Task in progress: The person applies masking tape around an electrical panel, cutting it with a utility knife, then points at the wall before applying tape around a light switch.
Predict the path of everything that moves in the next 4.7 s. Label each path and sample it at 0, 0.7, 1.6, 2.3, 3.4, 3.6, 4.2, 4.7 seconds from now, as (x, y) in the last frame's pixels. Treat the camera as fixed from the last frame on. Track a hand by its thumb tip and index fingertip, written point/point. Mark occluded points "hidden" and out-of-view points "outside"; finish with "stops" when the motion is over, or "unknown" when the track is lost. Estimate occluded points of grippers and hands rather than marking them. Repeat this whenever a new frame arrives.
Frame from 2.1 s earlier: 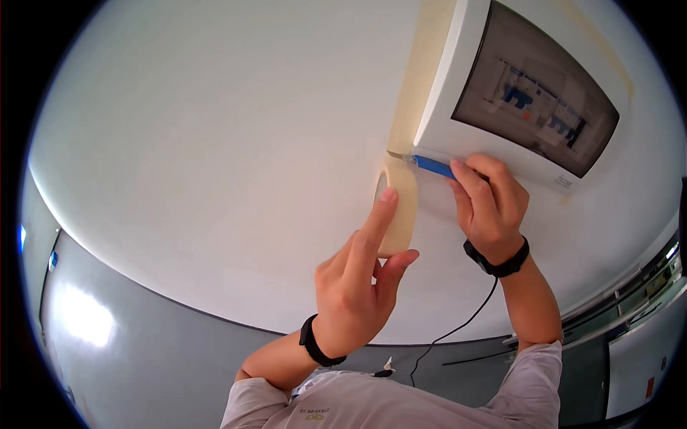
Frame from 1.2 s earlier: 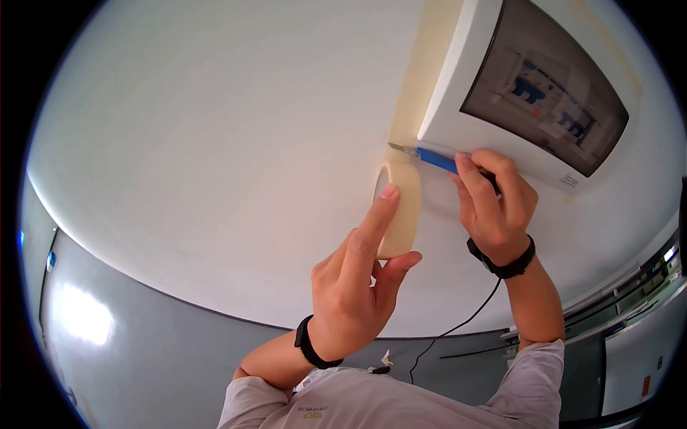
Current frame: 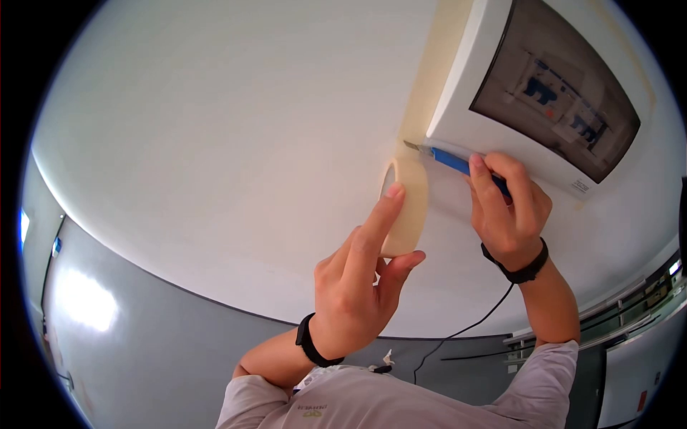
roll of beige masking tape: (406, 208) (407, 207) (305, 304) (412, 321) (417, 345) (419, 341) (404, 334) (409, 327)
blue utility knife: (455, 162) (471, 167) (431, 316) (460, 337) (438, 345) (434, 354) (414, 366) (423, 356)
left hand: (416, 244)/(392, 189) (419, 245)/(396, 185) (314, 329)/(302, 306) (417, 344)/(415, 340) (412, 364)/(410, 352) (389, 349)/(387, 338) (381, 348)/(374, 342) (390, 338)/(384, 335)
right hand: (476, 165)/(478, 156) (486, 170)/(491, 161) (438, 320)/(436, 313) (455, 337)/(455, 338) (419, 348)/(411, 345) (421, 353)/(419, 349) (415, 352)/(400, 345) (424, 344)/(411, 338)

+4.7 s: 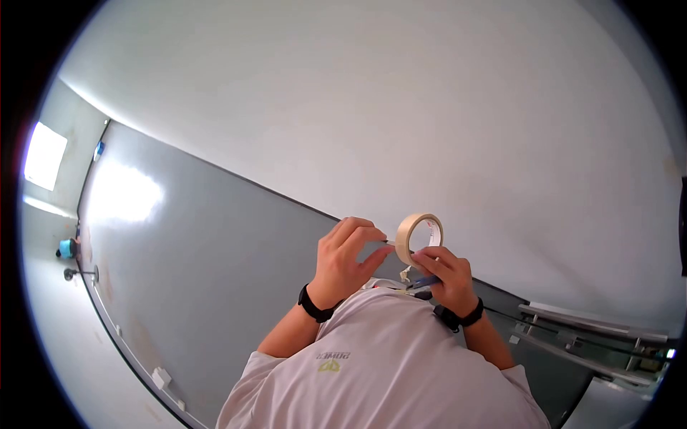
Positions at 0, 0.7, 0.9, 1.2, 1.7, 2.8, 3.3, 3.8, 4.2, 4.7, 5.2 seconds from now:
roll of beige masking tape: (419, 238) (390, 267) (387, 271) (395, 271) (396, 281) (393, 279) (397, 284) (435, 284) (497, 270) (598, 158) (614, 117)
blue utility knife: (425, 282) (400, 289) (398, 282) (406, 267) (419, 279) (415, 281) (423, 285) (456, 293) (523, 290) (616, 228) (629, 191)
left hand: (390, 243)/(382, 235) (373, 263)/(368, 261) (373, 271)/(367, 270) (384, 271)/(378, 271) (378, 257)/(373, 258) (371, 271)/(369, 270) (352, 231)/(348, 230) (368, 220)/(362, 219) (401, 155)/(390, 159) outside/(426, 10) outside
right hand: (432, 268)/(418, 253) (398, 286)/(400, 272) (394, 280)/(397, 270) (396, 269)/(398, 268) (412, 286)/(404, 281) (406, 282)/(404, 285) (410, 294)/(406, 288) (435, 291)/(446, 273) (504, 291)/(510, 269) (599, 208)/(613, 195) (611, 166)/(633, 158)

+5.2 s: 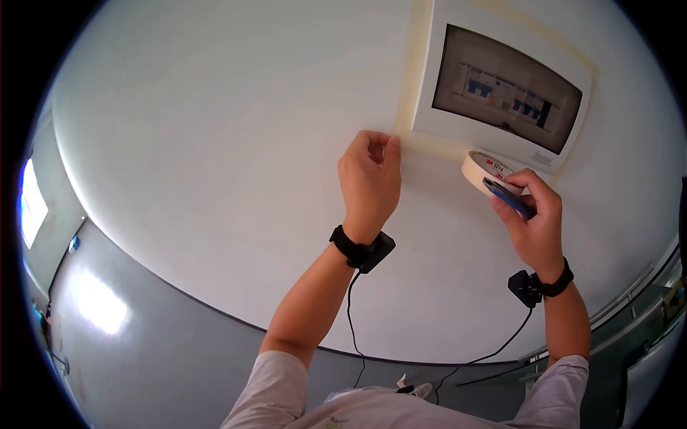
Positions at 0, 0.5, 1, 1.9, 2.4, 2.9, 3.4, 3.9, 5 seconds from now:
blue utility knife: (510, 198) (505, 193) (504, 192) (502, 193) (501, 193) (499, 190) (501, 192) (500, 195) (509, 212)
left hand: (395, 136)/(391, 146) (393, 132)/(387, 144) (394, 132)/(390, 144) (395, 131)/(390, 144) (395, 126)/(382, 146) (391, 128)/(372, 150) (427, 178)/(409, 131) (445, 185)/(425, 133) (457, 189)/(440, 136)
right hand: (495, 195)/(505, 183) (489, 191)/(502, 179) (489, 190)/(502, 178) (488, 191)/(502, 179) (487, 192)/(500, 181) (487, 189)/(502, 181) (483, 193)/(502, 180) (479, 199)/(502, 183) (467, 213)/(503, 192)

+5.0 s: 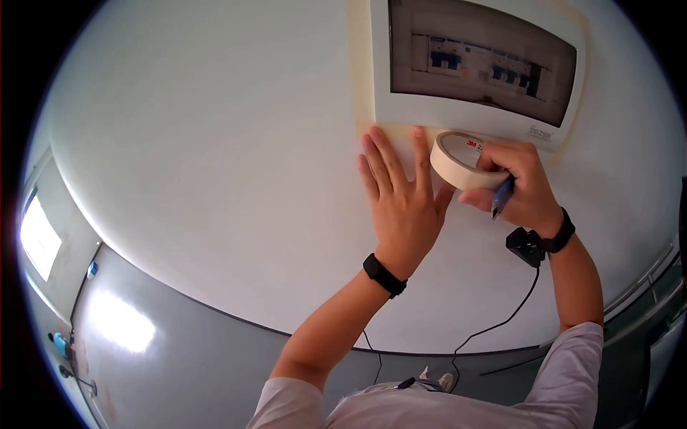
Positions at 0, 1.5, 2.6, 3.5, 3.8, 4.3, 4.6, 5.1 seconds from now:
roll of beige masking tape: (467, 160) (559, 174) (573, 166) (571, 161) (570, 160) (567, 158) (566, 157) (563, 155)
blue utility knife: (502, 196) (590, 209) (580, 179) (569, 167) (567, 166) (568, 159) (569, 155) (571, 161)
left hand: (449, 177)/(420, 125) (454, 177)/(438, 126) (477, 174)/(447, 124) (512, 176)/(474, 130) (526, 180)/(497, 134) (545, 186)/(529, 141) (549, 189)/(543, 149) (527, 186)/(507, 146)
right hand: (456, 202)/(494, 175) (579, 191)/(581, 187) (578, 178)/(593, 179) (575, 172)/(586, 161) (573, 170)/(587, 161) (573, 163)/(591, 163) (570, 160)/(593, 161) (569, 168)/(588, 167)

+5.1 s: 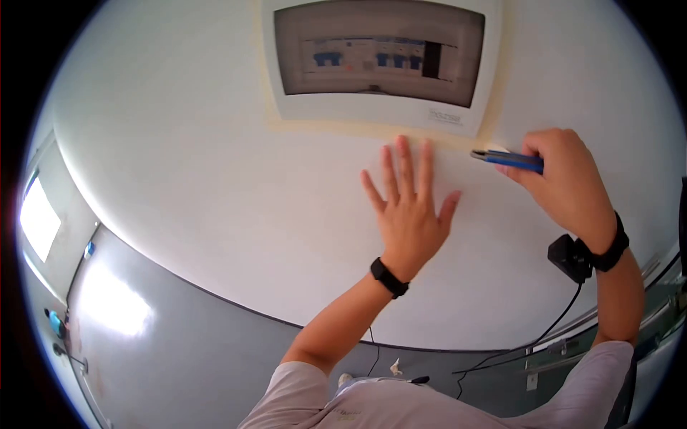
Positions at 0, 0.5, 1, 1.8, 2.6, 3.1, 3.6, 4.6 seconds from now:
roll of beige masking tape: (498, 151) (507, 164) (508, 164) (510, 164) (515, 161) (523, 167) (533, 153) (553, 178)
blue utility knife: (511, 160) (527, 176) (517, 157) (503, 175) (520, 169) (544, 175) (550, 167) (498, 254)
left hand: (456, 188)/(424, 140) (342, 160)/(305, 130) (339, 154)/(297, 127) (462, 207)/(485, 168) (386, 192)/(389, 187) (317, 180)/(315, 170) (493, 217)/(506, 181) (518, 176)/(533, 156)
right hand: (506, 168)/(538, 169) (516, 181)/(544, 184) (508, 166)/(541, 174) (502, 194)/(527, 179) (509, 184)/(542, 185) (517, 180)/(546, 188) (522, 173)/(562, 176) (495, 263)/(493, 250)

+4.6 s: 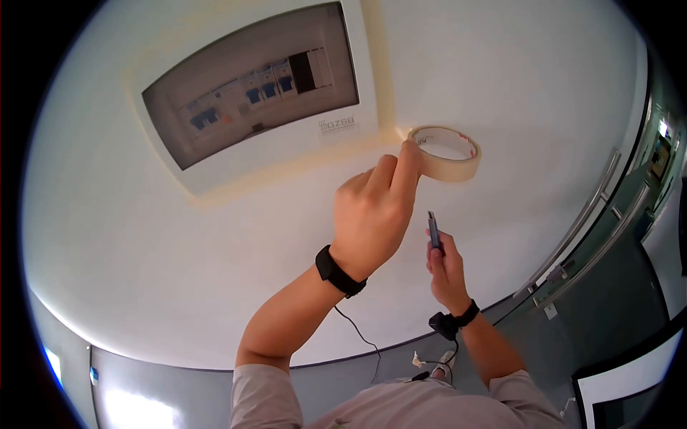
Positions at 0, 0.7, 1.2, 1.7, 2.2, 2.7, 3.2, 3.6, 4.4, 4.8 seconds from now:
roll of beige masking tape: (444, 153) (441, 153) (440, 150) (442, 153) (437, 150) (434, 149) stops
blue utility knife: (435, 235) hidden hidden (503, 174) (515, 181) (460, 178) (399, 178) (388, 175) (389, 168) (391, 167)
left hand: (409, 167)/(412, 144) (401, 174)/(403, 155) (401, 178)/(407, 153) (415, 177)/(403, 143) (449, 194)/(453, 153) (430, 193)/(439, 155) (432, 192)/(429, 170) (431, 190)/(425, 167) (422, 204)/(428, 158) (421, 203)/(426, 157)
right hand: (434, 245)/(428, 234) (390, 210)/(409, 199) (409, 225)/(425, 220) (505, 174)/(489, 168) (498, 192)/(488, 184) (396, 231)/(404, 211) (392, 193)/(405, 174) (391, 179)/(401, 163) (398, 171)/(400, 159) (405, 171)/(402, 160)

